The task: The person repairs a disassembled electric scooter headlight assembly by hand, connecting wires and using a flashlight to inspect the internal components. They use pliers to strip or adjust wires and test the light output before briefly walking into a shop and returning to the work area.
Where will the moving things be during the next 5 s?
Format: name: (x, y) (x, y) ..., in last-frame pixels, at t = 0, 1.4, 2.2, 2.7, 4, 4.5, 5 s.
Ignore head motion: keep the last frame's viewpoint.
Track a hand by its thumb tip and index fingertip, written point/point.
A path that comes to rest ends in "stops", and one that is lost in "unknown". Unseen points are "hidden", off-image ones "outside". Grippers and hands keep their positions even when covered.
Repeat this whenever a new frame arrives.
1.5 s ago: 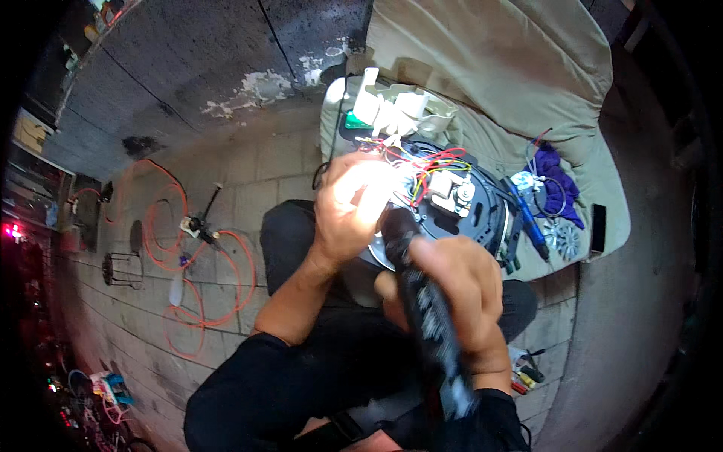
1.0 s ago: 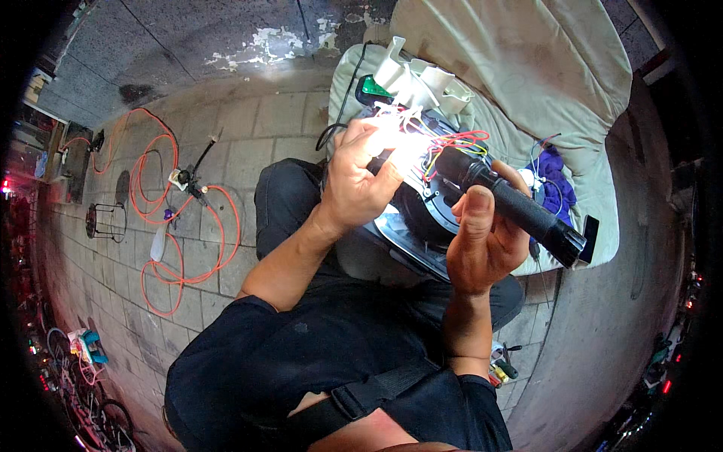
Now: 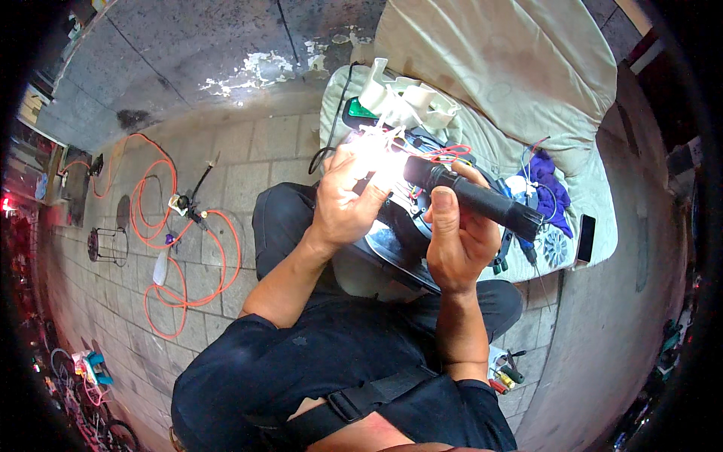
black flashlight: (472, 195) (469, 199) (455, 363) (477, 361) (428, 343) stops
green-handled pliers: (500, 255) (500, 255) (500, 255) (500, 255) (551, 262) (499, 240) (487, 231)
circuit board with colored wires: (380, 150) (382, 150) (401, 147) (413, 149) (407, 145) (416, 153) (422, 157)
left hand: (389, 181)/(390, 166) (393, 181)/(387, 166) (403, 161)/(402, 149) (412, 172)/(414, 156) (419, 193)/(431, 176) (415, 194)/(427, 183) (414, 193)/(426, 185)
right hand: (433, 198)/(450, 175) (429, 198)/(443, 176) (462, 325)/(503, 304) (483, 334)/(518, 314) (550, 276)/(550, 273) (508, 276)/(512, 254) (500, 262)/(502, 242)

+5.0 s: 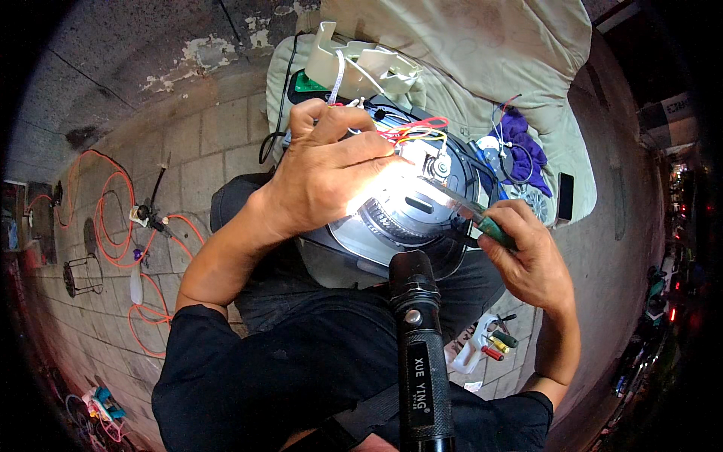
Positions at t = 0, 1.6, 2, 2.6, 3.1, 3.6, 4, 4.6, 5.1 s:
green-handled pliers: (474, 217) (474, 221) (476, 222) (482, 221) (492, 209) (502, 211) (505, 206) (509, 198) (513, 183)
circuit board with colored wires: (386, 132) (394, 134) (393, 132) (396, 130) (405, 127) (337, 115) (338, 112) (333, 118) (334, 110)
left hand: (381, 176)/(395, 166) (383, 181)/(399, 171) (383, 183)/(401, 173) (379, 174)/(396, 156) (384, 180)/(398, 166) (371, 217)/(380, 206) (387, 227)/(366, 202) (382, 221)/(377, 200) (386, 198)/(372, 185)
right hand: (487, 243)/(487, 220) (488, 251)/(487, 229) (491, 252)/(489, 234) (497, 255)/(499, 236) (498, 237)/(511, 206) (500, 233)/(501, 207) (501, 230)/(503, 208) (508, 220)/(505, 192) (512, 210)/(507, 178)

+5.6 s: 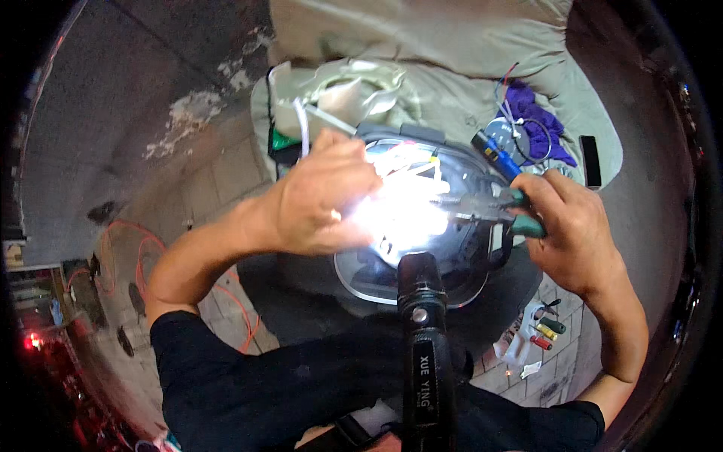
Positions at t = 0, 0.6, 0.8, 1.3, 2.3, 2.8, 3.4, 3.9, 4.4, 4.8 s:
green-handled pliers: (500, 210) (491, 224) (488, 229) (487, 232) (488, 233) (488, 233) (486, 233) (489, 235) (426, 251) (378, 272)
circuit board with colored wires: (378, 162) (382, 166) (381, 166) (382, 168) (389, 171) (388, 173) (387, 174) (390, 170) (344, 172) (326, 169)
left hand: (374, 227)/(373, 208) (380, 229)/(393, 219) (378, 225)/(389, 217) (381, 232)/(385, 222) (379, 235)/(387, 229) (378, 239)/(387, 231) (378, 240)/(383, 229) (378, 234)/(387, 226) (348, 211)/(371, 204) (329, 265)/(337, 229)
right hand: (527, 216)/(522, 187) (518, 249)/(518, 215) (506, 252)/(507, 222) (504, 252)/(499, 226) (501, 248)/(499, 220) (502, 249)/(497, 222) (496, 247)/(495, 221) (504, 252)/(500, 221) (453, 289)/(465, 268) (383, 313)/(430, 248)

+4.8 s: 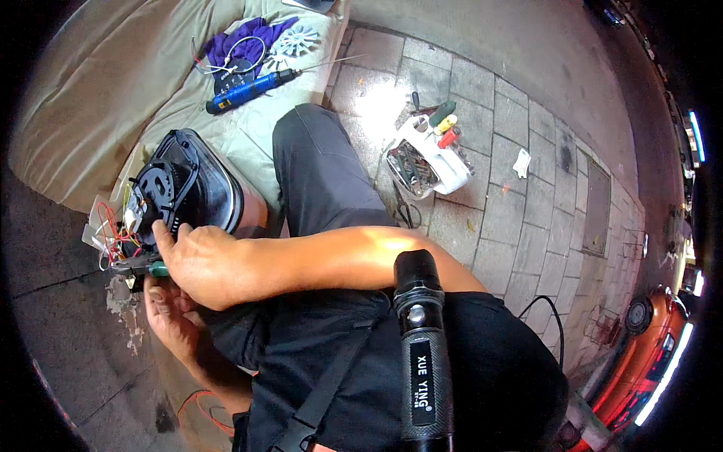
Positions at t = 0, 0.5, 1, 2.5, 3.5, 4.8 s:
black flashlight: (424, 356) (424, 356) (424, 356) (424, 356) (424, 356) (235, 372)
green-handled pliers: (149, 267) (140, 280) (152, 305) (325, 211) hidden (267, 150)
left hand: (152, 288)/(154, 266) (150, 291)/(162, 257) (150, 306)/(156, 281) (288, 268)/(253, 228) (332, 298)/(339, 292) (164, 353)/(113, 343)
right hand: (202, 282)/(168, 222) (197, 306)/(172, 253) (263, 240)/(257, 209) (297, 249)/(280, 221) (298, 65)/(291, 57) (288, 118)/(284, 108)

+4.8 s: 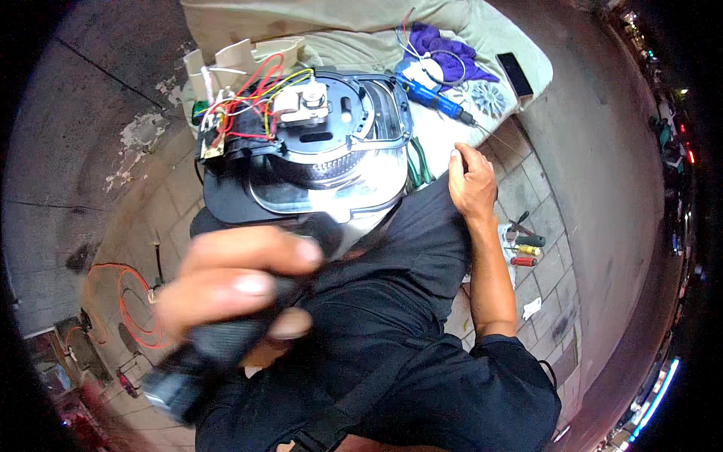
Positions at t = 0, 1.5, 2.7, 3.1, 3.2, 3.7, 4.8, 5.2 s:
black flashlight: (243, 322) (301, 418) outside outside outside (146, 446) (81, 394) (71, 388)
left hand: (319, 324)/(256, 276) outside unknown
right hand: (456, 158)/(458, 146) (358, 261)/(360, 247) (141, 403)/(146, 400) (138, 393)/(138, 386) (133, 398)/(135, 390) (120, 388)/(119, 384) (68, 393)/(70, 393) (60, 375)/(63, 375)

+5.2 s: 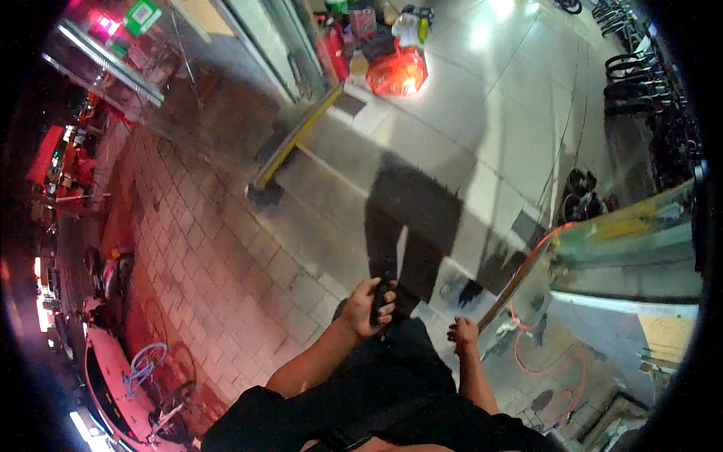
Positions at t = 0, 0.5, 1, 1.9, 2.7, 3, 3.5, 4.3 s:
black flashlight: (382, 299) (364, 121) (402, 22) outside outside outside outside outside
left hand: (375, 281)/(390, 286) (355, 108)/(370, 113) (393, 15)/(405, 21) outside outside outside outside outside
right hand: (454, 317)/(452, 318) (464, 280)/(461, 288) (505, 194)/(502, 200) (533, 55)/(534, 59) outside outside outside outside

